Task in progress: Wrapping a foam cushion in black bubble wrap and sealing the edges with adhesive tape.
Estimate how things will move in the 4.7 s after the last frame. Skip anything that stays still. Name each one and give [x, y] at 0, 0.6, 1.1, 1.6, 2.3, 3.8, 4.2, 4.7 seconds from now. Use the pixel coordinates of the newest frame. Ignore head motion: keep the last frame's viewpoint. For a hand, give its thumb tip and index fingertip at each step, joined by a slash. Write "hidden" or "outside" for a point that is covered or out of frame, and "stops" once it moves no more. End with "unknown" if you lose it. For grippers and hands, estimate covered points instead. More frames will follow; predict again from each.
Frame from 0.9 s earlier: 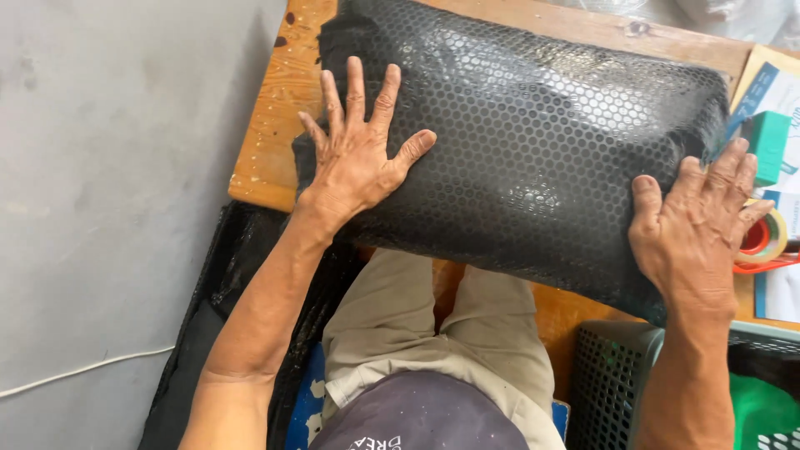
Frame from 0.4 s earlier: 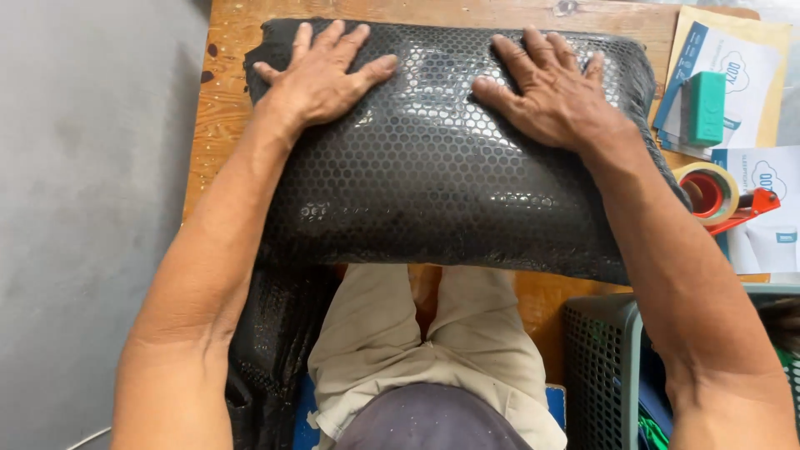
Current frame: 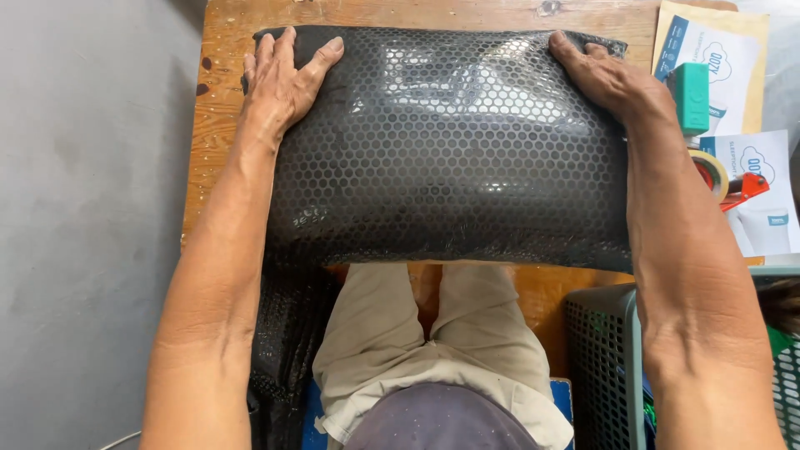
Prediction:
cushion wrapped in black bubble wrap: [444, 148] [437, 153] [453, 151] [455, 159] [452, 163] [447, 162] [444, 153] [438, 160]
left hand: [336, 45]/[287, 28] [377, 44]/[345, 45] [442, 153]/[396, 80] [410, 153]/[354, 86] [412, 159]/[354, 89] [335, 247]/[271, 183] [316, 143]/[292, 101] [299, 156]/[287, 170]
right hand: [551, 33]/[588, 41] [485, 34]/[521, 30] [458, 163]/[490, 88] [479, 215]/[540, 128] [575, 249]/[639, 199] [551, 157]/[614, 111] [590, 151]/[627, 130] [621, 153]/[626, 148]

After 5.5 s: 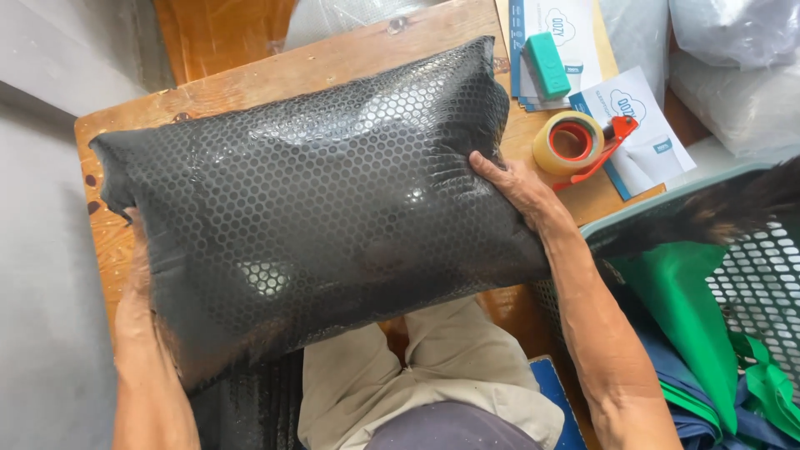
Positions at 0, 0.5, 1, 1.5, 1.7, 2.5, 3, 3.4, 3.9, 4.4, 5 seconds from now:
cushion wrapped in black bubble wrap: [325, 210] [320, 215] [321, 215] [326, 211] [326, 211] [320, 204] [322, 208] [322, 208] [330, 211] [333, 250] [339, 281]
left hand: [98, 205]/[135, 173] [32, 149]/[118, 147] [100, 118]/[117, 133] [132, 108]/[129, 120] [135, 109]/[120, 117] [156, 330]/[185, 345] [155, 334]/[197, 383] [179, 354]/[198, 346] [184, 348]/[193, 331] [151, 373]/[186, 317] [158, 337]/[191, 282]
right hand: [461, 153]/[471, 174] [472, 155]/[469, 179] [473, 153]/[468, 176] [474, 151]/[467, 170] [474, 151]/[466, 166] [477, 151]/[466, 160] [479, 154]/[467, 162] [479, 154]/[467, 162] [480, 155]/[468, 167] [479, 267]/[475, 240] [528, 260]/[534, 232]

